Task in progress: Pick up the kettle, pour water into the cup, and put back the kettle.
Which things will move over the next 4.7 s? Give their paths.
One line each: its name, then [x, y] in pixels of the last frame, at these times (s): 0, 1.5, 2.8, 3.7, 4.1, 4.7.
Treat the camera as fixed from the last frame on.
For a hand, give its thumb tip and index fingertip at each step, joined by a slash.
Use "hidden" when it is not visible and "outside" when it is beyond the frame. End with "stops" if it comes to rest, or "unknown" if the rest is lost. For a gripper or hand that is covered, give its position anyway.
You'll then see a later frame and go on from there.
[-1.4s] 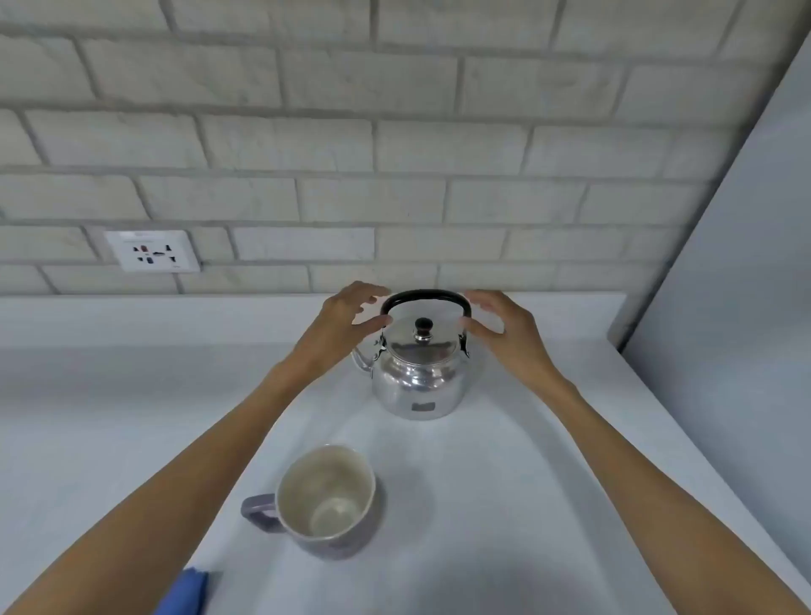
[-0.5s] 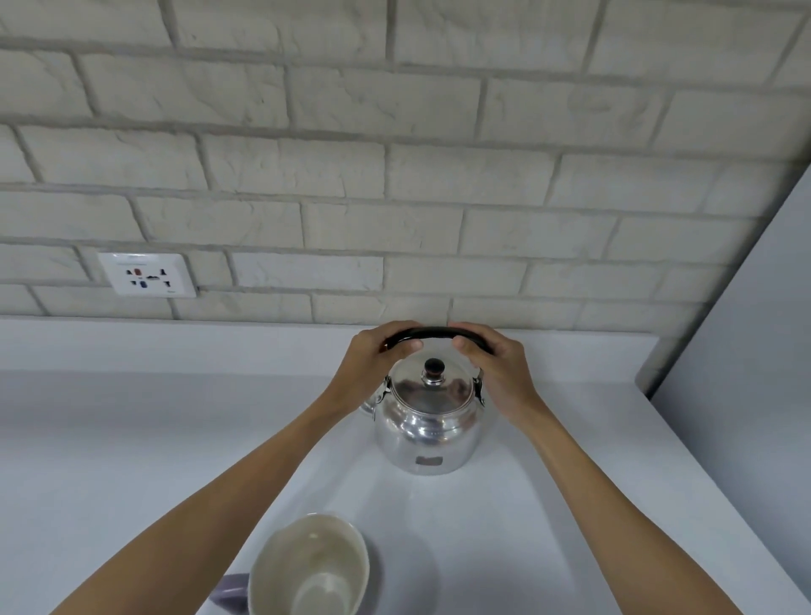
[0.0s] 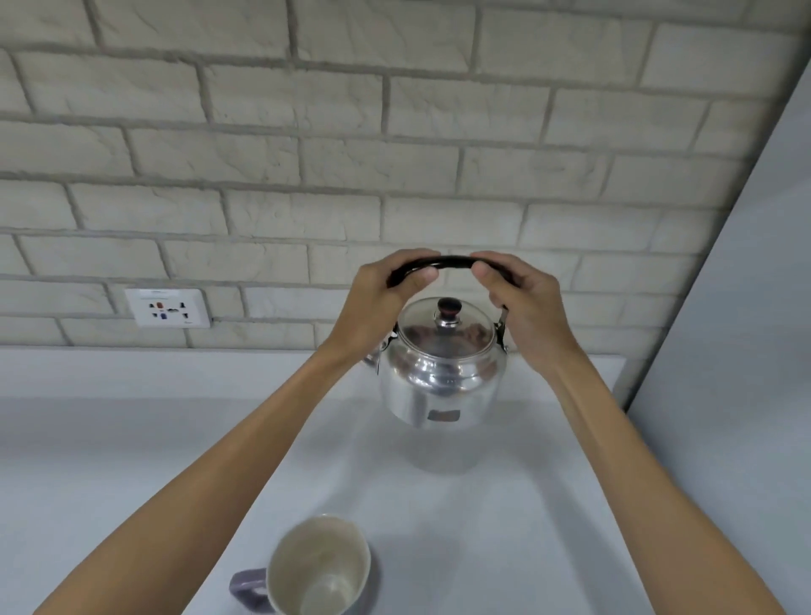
silver kettle with black handle: [442, 363] [488, 614] [511, 602] [525, 584] stops
left hand: [433, 271]/[441, 254] outside/[303, 524] outside/[305, 535] stops
right hand: [475, 265]/[473, 254] [459, 472]/[450, 440] [454, 452]/[447, 425] [455, 440]/[447, 415] [449, 440]/[441, 413] [433, 443]/[427, 414]

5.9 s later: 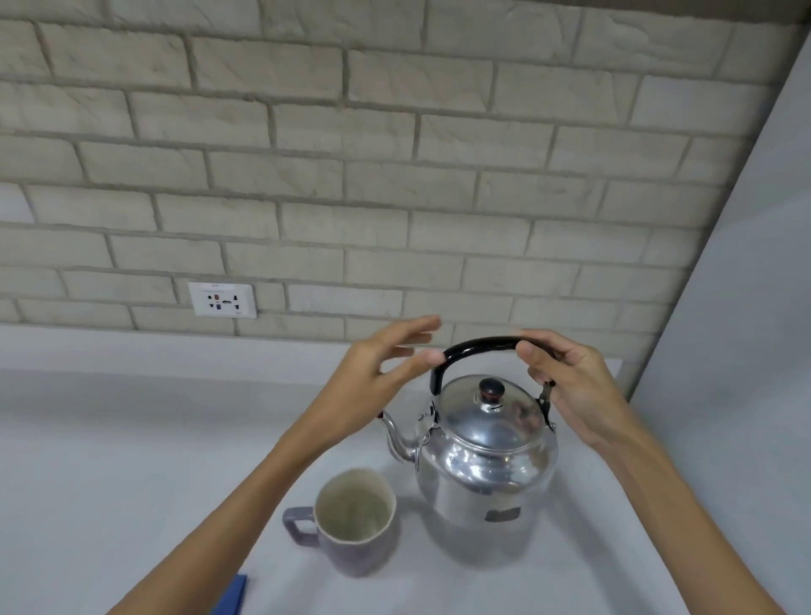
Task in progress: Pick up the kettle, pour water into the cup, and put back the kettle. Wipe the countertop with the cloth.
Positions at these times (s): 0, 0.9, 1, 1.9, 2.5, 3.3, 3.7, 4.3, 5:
silver kettle with black handle: [485, 455] [445, 429] [444, 427] [443, 421] stops
folded blue cloth: [232, 596] [232, 596] [232, 596] [232, 596] [232, 596] [232, 596] [232, 596] outside outside
left hand: [440, 354]/[443, 318] [447, 367]/[452, 351] [446, 365]/[450, 349] [440, 360]/[443, 346] [447, 365]/[442, 334] [338, 525]/[351, 481] outside outside outside
right hand: [525, 348]/[511, 336] [467, 365]/[466, 356] [466, 364]/[466, 355] [462, 357]/[463, 348] [467, 352]/[472, 326] [407, 534]/[399, 496] outside [208, 609]/[227, 606] [325, 607]/[340, 599]

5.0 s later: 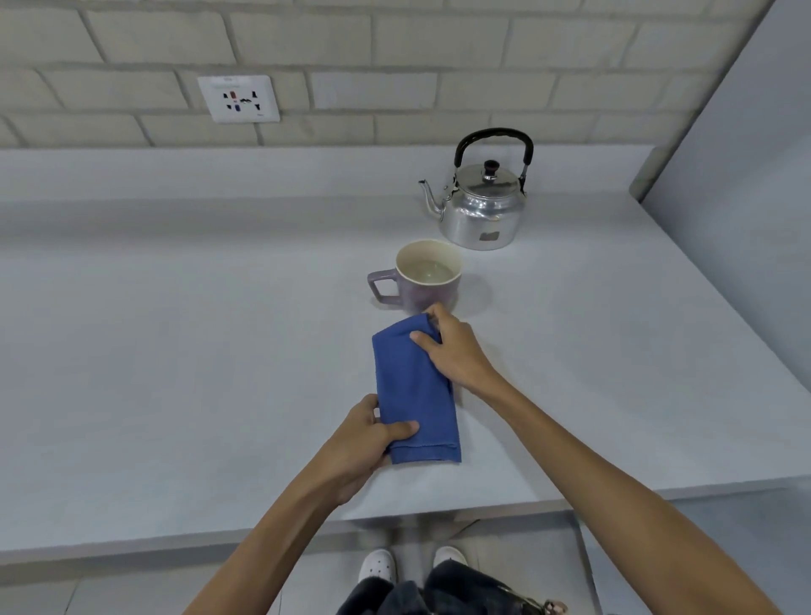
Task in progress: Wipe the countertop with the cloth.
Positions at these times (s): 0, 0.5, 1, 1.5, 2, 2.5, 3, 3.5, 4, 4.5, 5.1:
folded blue cloth: [416, 389] [421, 402] [487, 412] [460, 422] [510, 371] [545, 429] [512, 365] [571, 399] [397, 413] [380, 421] [341, 402]
left hand: [420, 425]/[408, 403] [360, 356]/[358, 338] [368, 369]/[356, 337] [367, 370]/[354, 338] [368, 371]/[355, 338] [367, 370]/[354, 337] [367, 370]/[354, 338] [367, 370]/[355, 339] [330, 373]/[336, 350] [372, 459]/[333, 430] [325, 448]/[322, 448]
right hand: [416, 331]/[426, 328] [369, 381]/[378, 341] [442, 392]/[435, 358] [417, 404]/[406, 374] [470, 351]/[460, 322] [504, 409]/[485, 381] [468, 351]/[462, 319] [527, 380]/[523, 343] [347, 394]/[367, 349] [335, 360]/[338, 343] [303, 344]/[306, 347]

